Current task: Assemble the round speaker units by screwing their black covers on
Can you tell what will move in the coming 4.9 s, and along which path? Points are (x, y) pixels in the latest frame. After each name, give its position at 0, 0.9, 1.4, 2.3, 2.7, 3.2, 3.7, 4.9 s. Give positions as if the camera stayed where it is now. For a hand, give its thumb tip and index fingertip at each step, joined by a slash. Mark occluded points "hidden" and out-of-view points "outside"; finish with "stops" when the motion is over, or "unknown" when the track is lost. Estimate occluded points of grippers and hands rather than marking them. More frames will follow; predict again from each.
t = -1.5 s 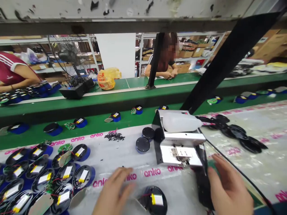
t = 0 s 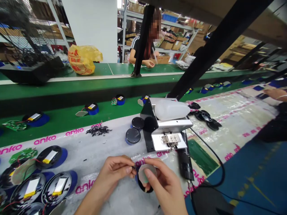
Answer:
left hand: (135, 168)/(135, 166) (136, 171)/(136, 168) (137, 169)/(136, 168) (151, 199)/(148, 162) (148, 196)/(148, 164) (151, 167)/(147, 166) (153, 178)/(151, 175) (148, 173)/(148, 161)
right hand: (147, 169)/(144, 161) (145, 171)/(143, 164) (144, 170)/(141, 165) (155, 179)/(150, 163) (156, 194)/(154, 175) (157, 191)/(154, 176) (161, 190)/(158, 171) (149, 184)/(143, 173)

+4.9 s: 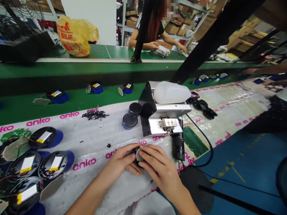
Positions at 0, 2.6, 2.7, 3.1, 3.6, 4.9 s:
round black cover: hidden (227, 162) (209, 162) (169, 174) (156, 162) hidden
right hand: (144, 163)/(138, 153) (242, 164)/(215, 148) (215, 161)/(200, 147) (164, 194)/(172, 173) (151, 171)/(156, 161) (179, 144)/(170, 134)

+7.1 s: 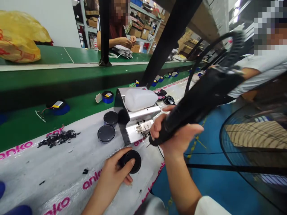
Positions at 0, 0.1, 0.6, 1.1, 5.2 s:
black electric screwdriver: (197, 103) (213, 118) (200, 150) (207, 145) hidden
right hand: (208, 126)/(168, 112) (223, 143)/(170, 120) (201, 179)/(161, 144) (232, 177)/(173, 138) unknown

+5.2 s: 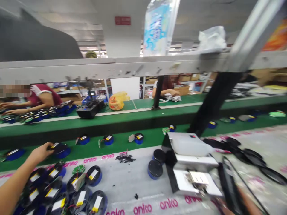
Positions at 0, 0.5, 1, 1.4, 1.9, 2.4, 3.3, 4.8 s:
round blue speaker unit: (61, 150) (64, 152) (67, 154) stops
round black cover: (60, 148) (64, 149) (67, 151) (67, 151) (67, 151) (67, 151) (67, 151) hidden
black electric screwdriver: hidden (226, 196) outside stops

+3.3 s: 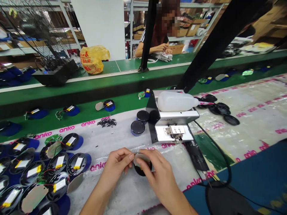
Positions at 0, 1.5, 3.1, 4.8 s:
left hand: (136, 152)/(134, 160) (147, 159)/(145, 153) (141, 161)/(141, 151) (153, 162)/(143, 153)
right hand: (139, 160)/(138, 153) (151, 178)/(146, 165) (144, 169)/(136, 162) (217, 172)/(220, 147)

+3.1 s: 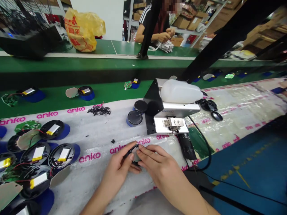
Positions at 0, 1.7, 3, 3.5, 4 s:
round blue speaker unit: (135, 156) (141, 155) (137, 158) stops
round black cover: hidden (220, 153) (154, 159) (138, 160) (138, 159)
left hand: (139, 153)/(137, 142) (152, 154)/(139, 144) (141, 156)/(135, 151) (133, 157)/(137, 146) (132, 166)/(135, 144)
right hand: (142, 160)/(133, 153) (213, 163)/(219, 140) (151, 174)/(151, 150) (137, 175)/(130, 147) (136, 171)/(128, 149)

